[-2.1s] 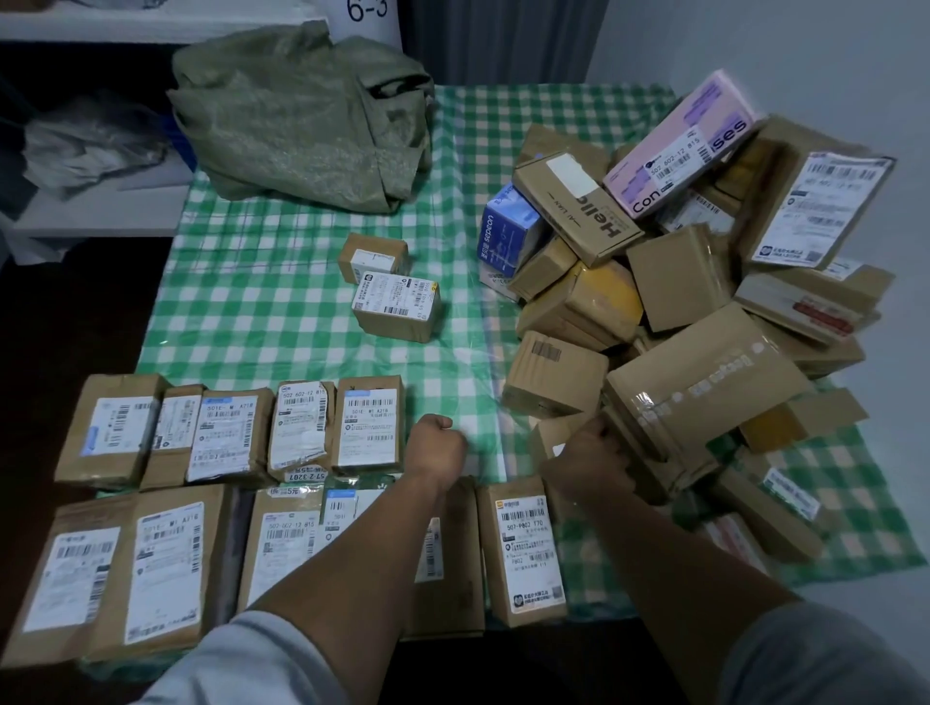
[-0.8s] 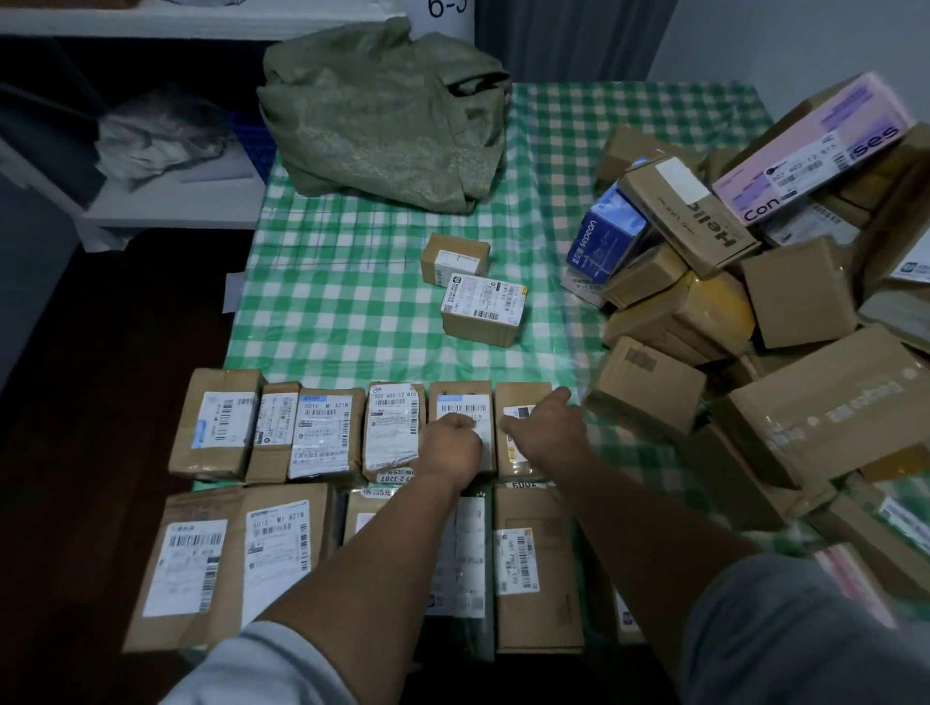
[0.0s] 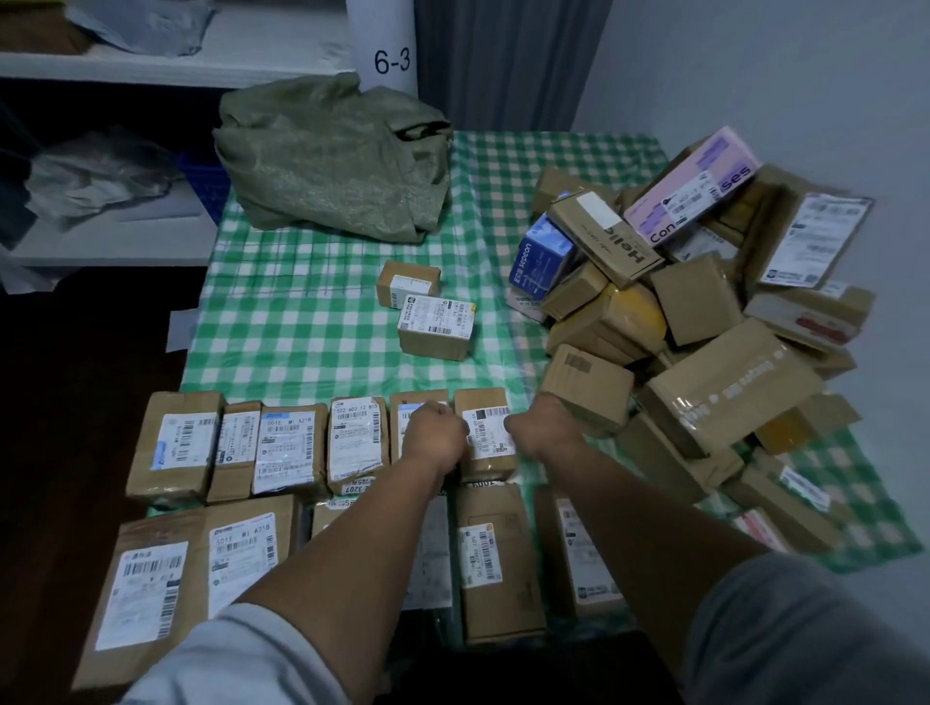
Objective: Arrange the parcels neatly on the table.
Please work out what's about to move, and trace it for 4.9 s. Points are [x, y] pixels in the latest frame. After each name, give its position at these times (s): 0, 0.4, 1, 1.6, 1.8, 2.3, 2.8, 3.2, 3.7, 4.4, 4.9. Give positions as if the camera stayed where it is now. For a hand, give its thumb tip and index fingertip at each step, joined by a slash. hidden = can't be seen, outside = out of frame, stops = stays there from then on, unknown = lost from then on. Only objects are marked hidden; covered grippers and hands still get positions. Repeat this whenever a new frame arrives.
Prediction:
brown box marked 4020: [587, 387] [587, 387] [594, 381] [586, 389] [577, 391] [595, 388] [574, 408] [565, 404] [588, 372] [558, 423] [557, 427]
left hand: [460, 431]/[460, 423] [515, 416]/[512, 408] [563, 407]/[552, 379] [563, 384]/[572, 356] [565, 378]/[563, 360] [522, 374]/[524, 371] [523, 380]/[503, 363] [543, 359]/[544, 376] [558, 383]/[570, 391] [489, 434]/[477, 420] [489, 432]/[475, 421]
right hand: [513, 423]/[530, 420] [586, 423]/[601, 417] [602, 421]/[601, 421] [583, 429]/[612, 398] [566, 443]/[611, 405] [596, 400]/[613, 405] [597, 391]/[589, 397] [591, 369]/[579, 375] [579, 368]/[570, 379] [558, 422]/[558, 432] [564, 435]/[567, 437]

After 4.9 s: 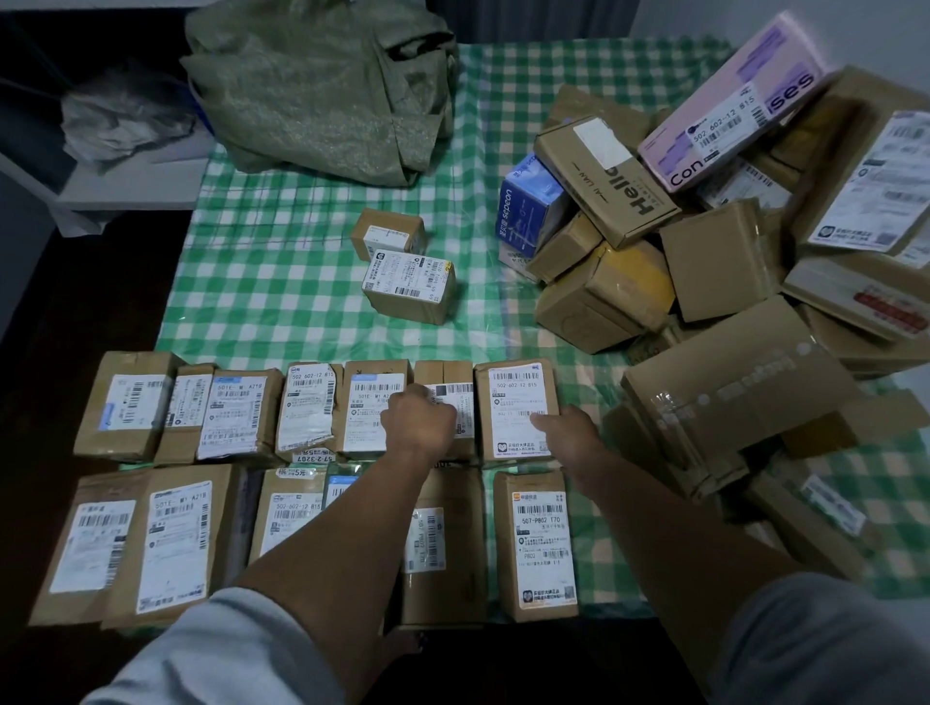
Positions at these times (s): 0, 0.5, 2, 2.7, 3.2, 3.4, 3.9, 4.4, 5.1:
larger brown box with printed tape and split label: [741, 382] [741, 382] [741, 382] [741, 382] [737, 384] [740, 372] [699, 347] [655, 395] [646, 415]
left hand: [438, 414]/[429, 398] [441, 411]/[435, 393] [464, 457]/[467, 456] [634, 455]/[626, 451] [705, 439]/[677, 416] [695, 412]/[681, 400] [631, 333]/[623, 339] [558, 351]/[606, 397] [609, 436]/[606, 467]
right hand: [532, 419]/[539, 420] [543, 459]/[550, 476] [542, 532]/[554, 536] [718, 499]/[705, 492] [879, 381]/[826, 378] [872, 366]/[830, 363] [825, 345]/[789, 329] [746, 353]/[759, 307] [673, 420]/[648, 419]

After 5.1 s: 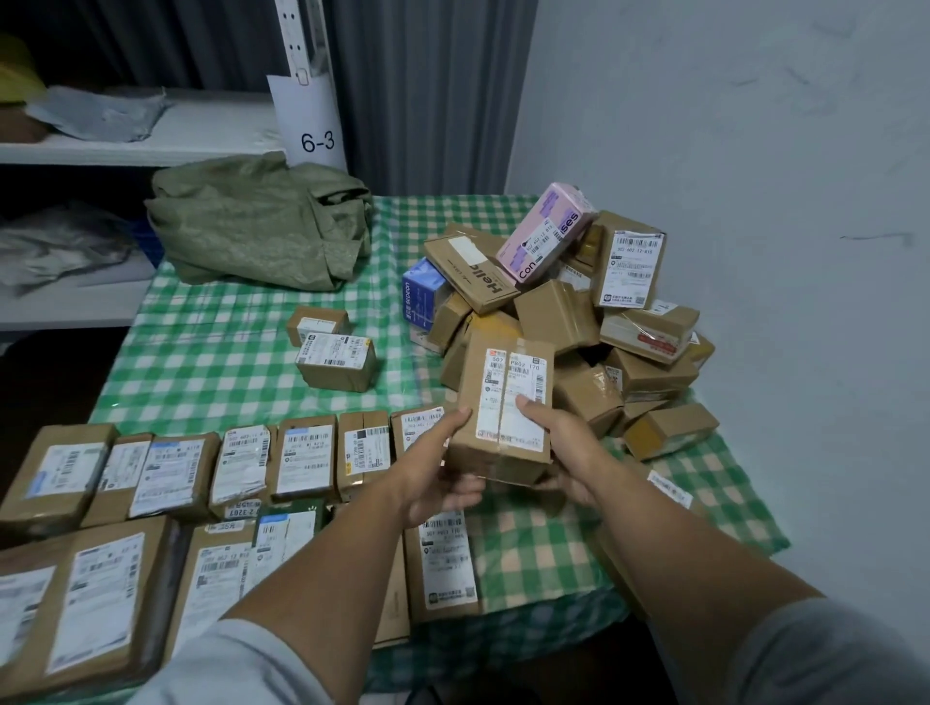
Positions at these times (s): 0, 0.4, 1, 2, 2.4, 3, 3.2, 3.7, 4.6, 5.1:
larger brown box with printed tape and split label: [503, 407] [516, 487] [512, 537] [512, 532] [510, 535] [518, 542] stops
oblong brown box with clear tape and white label: [554, 458] [554, 458] [554, 458] [554, 458] [554, 458] [554, 458] [554, 458] [548, 444] [521, 415] [488, 394]
left hand: [474, 415]/[482, 448] [444, 489]/[447, 491] [435, 526]/[429, 526] [424, 529]/[424, 523] [428, 529]/[434, 516] [443, 469]/[450, 471] [479, 475]/[481, 462] [509, 484]/[492, 469] [472, 373]/[494, 402] [471, 389]/[475, 394]
right hand: [515, 403]/[506, 412] [527, 498]/[524, 495] [526, 544]/[527, 543] [476, 530]/[550, 486] [483, 539]/[541, 491] [526, 492]/[563, 468] [544, 493]/[583, 461] [550, 483]/[592, 441] [549, 460]/[553, 395] [531, 425]/[542, 412]

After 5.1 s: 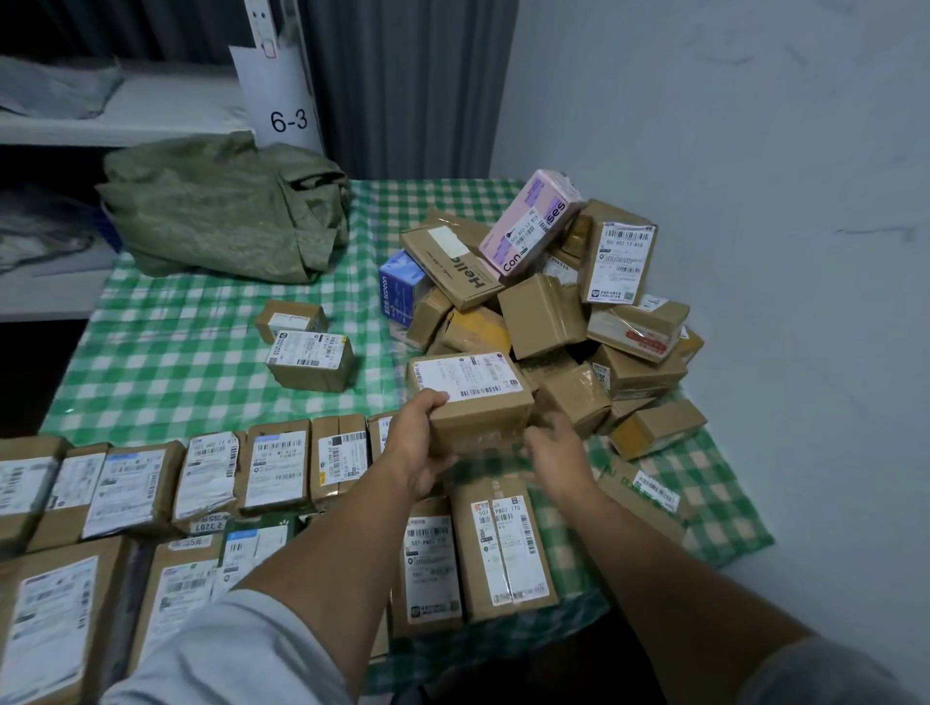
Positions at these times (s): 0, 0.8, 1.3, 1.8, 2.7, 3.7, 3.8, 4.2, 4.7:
oblong brown box with clear tape and white label: [469, 400] [476, 416] [474, 435] [479, 442] stops
slim brown box with red and white sticker: [621, 554] [621, 554] [621, 554] [621, 554] [621, 554] [619, 567] [619, 571] [599, 489] [558, 441]
left hand: [451, 396]/[456, 400] [425, 434]/[422, 436] [427, 438]/[419, 439] [435, 433]/[435, 430] [519, 461]/[515, 462] [528, 497]/[527, 495] [531, 502]/[525, 499] [552, 474]/[556, 479] [554, 434]/[538, 441]
right hand: [515, 433]/[527, 417] [483, 429]/[508, 407] [493, 447]/[489, 446] [517, 448]/[515, 448] [601, 528]/[614, 516] [593, 561]/[614, 506] [592, 566]/[611, 510] [598, 459]/[585, 469] [586, 425]/[566, 438]

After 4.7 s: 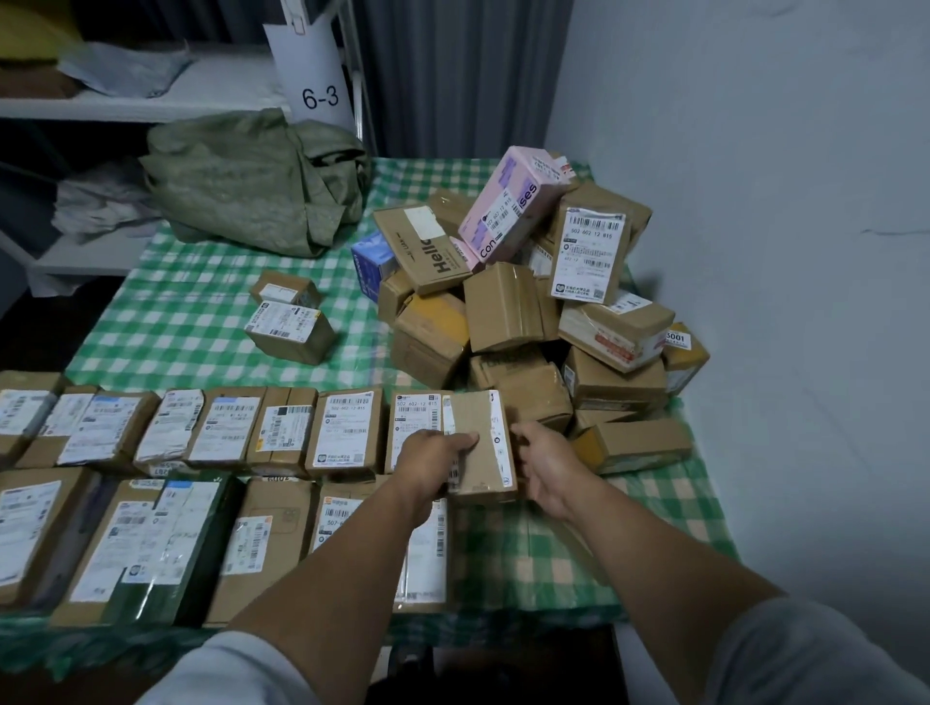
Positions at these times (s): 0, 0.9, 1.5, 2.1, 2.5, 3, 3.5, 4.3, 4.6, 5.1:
slim brown box with red and white sticker: [478, 443] [411, 407] [366, 379] [341, 363] [343, 355] stops
flat brown Hello box: [423, 247] [423, 247] [423, 247] [423, 247] [423, 247] [397, 235] [402, 237] [417, 254] [413, 254] [400, 248]
long pink and purple box: [513, 205] [513, 205] [513, 205] [513, 205] [513, 205] [513, 205] [502, 209] [493, 204] [485, 207] [464, 189]
plain squarish brown box: [507, 305] [507, 305] [507, 305] [507, 305] [506, 313] [483, 311] [488, 316] stops
left hand: [470, 435]/[461, 441] [381, 386]/[382, 393] [342, 363]/[340, 374] [369, 326]/[369, 327] [427, 320]/[403, 318] [394, 263]/[381, 265] [397, 246]/[361, 264] [406, 272]/[396, 276] [392, 277]/[387, 273] [364, 279]/[376, 270]
right hand: [513, 430]/[490, 442] [402, 404]/[405, 410] [382, 369]/[383, 384] [454, 337]/[465, 352] [523, 301]/[557, 337] [490, 252]/[522, 240] [498, 167]/[542, 127] [485, 185]/[521, 149] [455, 170]/[512, 145] [433, 164]/[494, 127]

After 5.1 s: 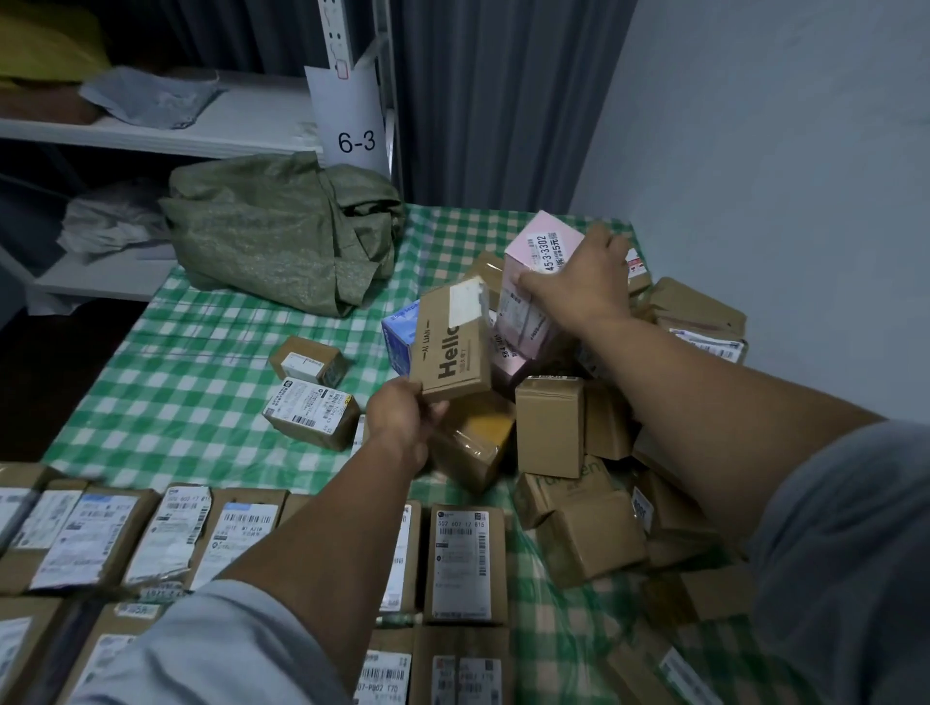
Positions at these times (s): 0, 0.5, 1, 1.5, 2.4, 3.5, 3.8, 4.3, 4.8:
flat brown Hello box: [452, 340] [488, 352] [511, 451] [546, 584] outside outside outside outside outside
long pink and purple box: [536, 286] [556, 321] [566, 349] [629, 436] [631, 597] [596, 659] [591, 654] [580, 649] [627, 641]
left hand: [417, 388]/[430, 377] [469, 397]/[488, 384] [528, 384]/[551, 451] [544, 634]/[546, 556] outside outside outside outside outside/[632, 648]
right hand: [515, 272]/[587, 230] [533, 289]/[621, 265] [522, 396]/[621, 303] [642, 452]/[705, 369] [640, 605]/[673, 551] outside/[620, 627] outside/[614, 620] [585, 693]/[612, 613] [637, 619]/[665, 583]

